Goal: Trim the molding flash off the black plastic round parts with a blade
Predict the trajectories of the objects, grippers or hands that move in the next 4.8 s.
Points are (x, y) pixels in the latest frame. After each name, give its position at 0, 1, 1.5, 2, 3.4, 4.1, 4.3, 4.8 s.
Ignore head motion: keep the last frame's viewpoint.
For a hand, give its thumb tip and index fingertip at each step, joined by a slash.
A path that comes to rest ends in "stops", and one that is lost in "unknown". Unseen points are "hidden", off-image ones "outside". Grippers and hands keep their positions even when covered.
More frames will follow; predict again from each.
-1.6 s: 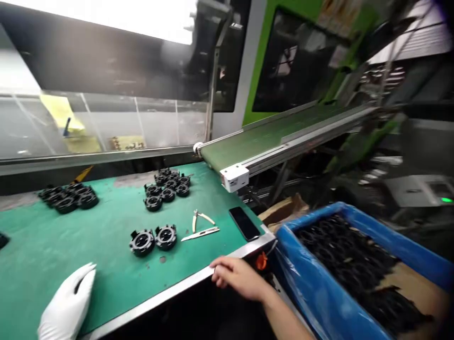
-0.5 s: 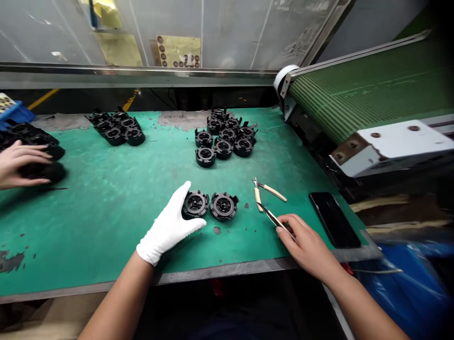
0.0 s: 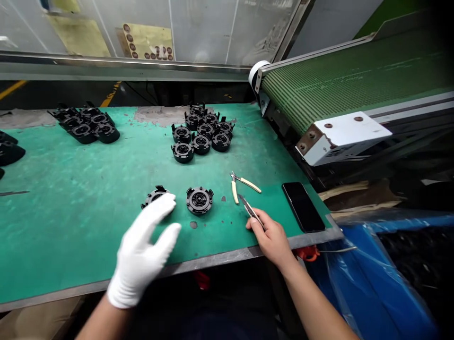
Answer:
black round plastic part: (199, 200) (195, 241) (202, 240) (198, 238) (191, 239) (194, 238) (194, 239) (199, 238)
slim metal trimming knife: (253, 213) (227, 249) (252, 215) (224, 226) (224, 230) (213, 238) (214, 238) (226, 234)
left hand: (177, 222)/(168, 195) (196, 255)/(189, 214) (191, 247)/(197, 217) (207, 248)/(189, 215) (192, 258)/(184, 217) (206, 250)/(185, 217) (206, 248)/(185, 217) (208, 262)/(195, 216)
right hand: (252, 219)/(246, 214) (238, 255)/(225, 242) (255, 220)/(248, 212) (228, 230)/(221, 222) (231, 234)/(221, 226) (219, 244)/(214, 232) (219, 245)/(214, 232) (227, 245)/(220, 234)

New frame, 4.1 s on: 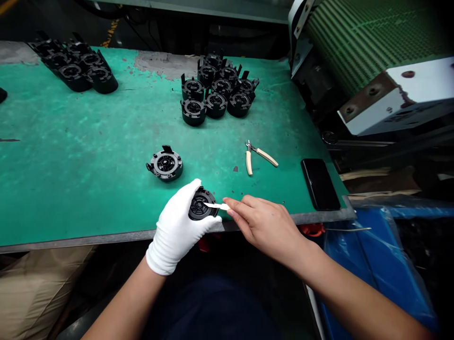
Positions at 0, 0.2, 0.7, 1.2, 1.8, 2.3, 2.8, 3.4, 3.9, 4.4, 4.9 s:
slim metal trimming knife: (223, 207) (223, 207) (237, 204) (223, 208) (224, 209) (226, 202) (222, 206) (222, 213) (222, 213) (225, 209) (238, 202)
left hand: (216, 217)/(196, 181) (216, 214)/(196, 181) (219, 227)/(208, 181) (224, 220)/(199, 181) (225, 218)/(198, 180) (225, 218)/(199, 181) (224, 217)/(200, 182) (224, 218)/(198, 181) (223, 218)/(199, 181) (223, 218)/(199, 182) (220, 218)/(208, 207)
right hand: (231, 212)/(225, 200) (231, 213)/(225, 201) (242, 213)/(232, 203) (230, 210)/(223, 204) (230, 211)/(225, 203) (231, 208)/(230, 200) (229, 207)/(229, 201) (230, 219)/(224, 222) (231, 218)/(226, 218) (233, 213)/(236, 219) (249, 206)/(237, 201)

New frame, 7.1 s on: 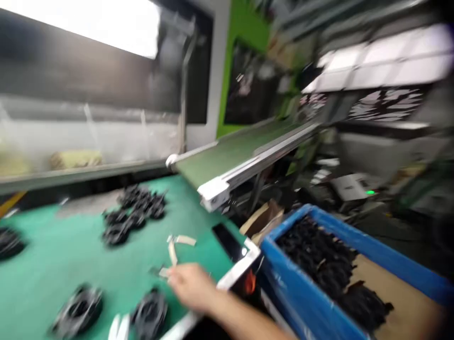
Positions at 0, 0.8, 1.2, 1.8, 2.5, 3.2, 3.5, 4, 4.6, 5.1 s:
black round plastic part: (150, 314) (142, 306) (140, 310) (124, 318) (127, 318) (129, 318) (130, 315) (129, 319) (124, 321) (129, 311)
slim metal trimming knife: (164, 273) (171, 307) (166, 312) (161, 299) (164, 317) (162, 311) (163, 309) (168, 312) (172, 307) (164, 315)
right hand: (180, 277)/(177, 272) (180, 307)/(173, 307) (175, 310)/(169, 321) (164, 300)/(156, 297) (171, 325)/(162, 322) (168, 311)/(164, 305) (169, 309)/(166, 300) (172, 312)/(168, 307) (176, 309)/(172, 306) (171, 309)/(169, 307)

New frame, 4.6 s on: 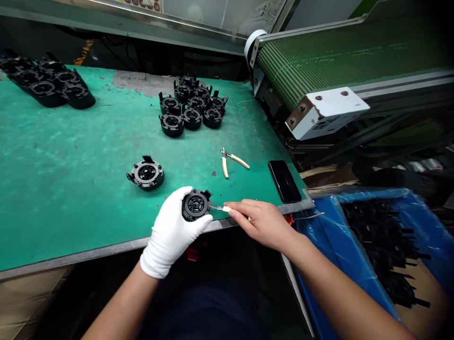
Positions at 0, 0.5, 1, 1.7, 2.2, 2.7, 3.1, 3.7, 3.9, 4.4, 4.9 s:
black round plastic part: (196, 205) (197, 202) (199, 208) (198, 208) (201, 210) (184, 211) (186, 211) (188, 212) (188, 214) (185, 214) (190, 213)
slim metal trimming knife: (225, 209) (217, 210) (223, 215) (213, 222) (213, 223) (215, 219) (206, 209) (204, 211) (204, 207) (210, 223) (205, 225)
left hand: (209, 215)/(193, 189) (200, 218)/(199, 184) (212, 219)/(193, 190) (214, 221)/(192, 190) (210, 221)/(194, 188) (198, 222)/(176, 187) (194, 220)/(174, 188) (199, 218)/(174, 192) (200, 217)/(175, 192) (201, 227)/(178, 188) (197, 228)/(190, 186)
right hand: (232, 213)/(223, 207) (226, 210)/(220, 206) (232, 218)/(225, 217) (223, 227)/(213, 220) (223, 228)/(214, 224) (226, 221)/(215, 214) (215, 213)/(209, 206) (212, 217)/(206, 207) (210, 213)/(205, 204) (218, 228)/(210, 221) (215, 228)/(207, 227)

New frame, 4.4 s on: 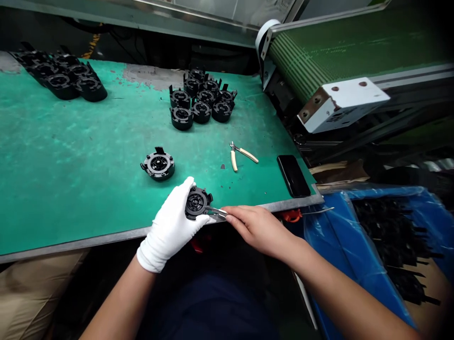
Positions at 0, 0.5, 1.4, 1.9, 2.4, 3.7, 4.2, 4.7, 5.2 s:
black round plastic part: (197, 203) (202, 202) (194, 199) (194, 199) (196, 198) (184, 195) (202, 233) (201, 230) (200, 228)
slim metal trimming knife: (221, 212) (216, 215) (209, 227) (201, 253) (239, 239) (213, 198) (222, 237) (225, 232) (211, 228)
left hand: (212, 216)/(191, 178) (209, 216)/(202, 176) (208, 208)/(183, 181) (211, 207)/(182, 181) (211, 204)/(187, 182) (194, 202)/(175, 172) (212, 205)/(206, 187) unknown
right hand: (229, 217)/(220, 211) (226, 217)/(218, 216) (215, 226)/(205, 236) (200, 242)/(187, 258) (235, 227)/(223, 240) (219, 203)/(211, 196) (230, 238)/(209, 226) (228, 231)/(213, 237) (217, 228)/(213, 242)

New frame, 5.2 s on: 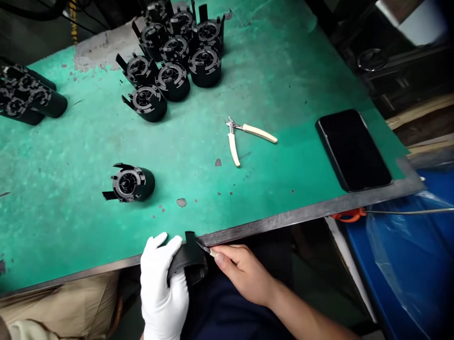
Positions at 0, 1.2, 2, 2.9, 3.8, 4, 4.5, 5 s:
black round plastic part: (189, 260) (166, 299) (162, 263) (164, 268) (139, 288) (139, 294) (155, 294) (177, 268)
slim metal trimming knife: (209, 250) hidden (184, 256) (188, 258) (203, 258) (204, 255) (216, 255) (198, 263)
left hand: (175, 260)/(178, 243) (188, 304)/(157, 259) (176, 260)/(163, 254) (180, 261)/(167, 263) (133, 303)/(115, 269) (131, 309)/(118, 270) (152, 312)/(138, 274) (189, 265)/(182, 257)

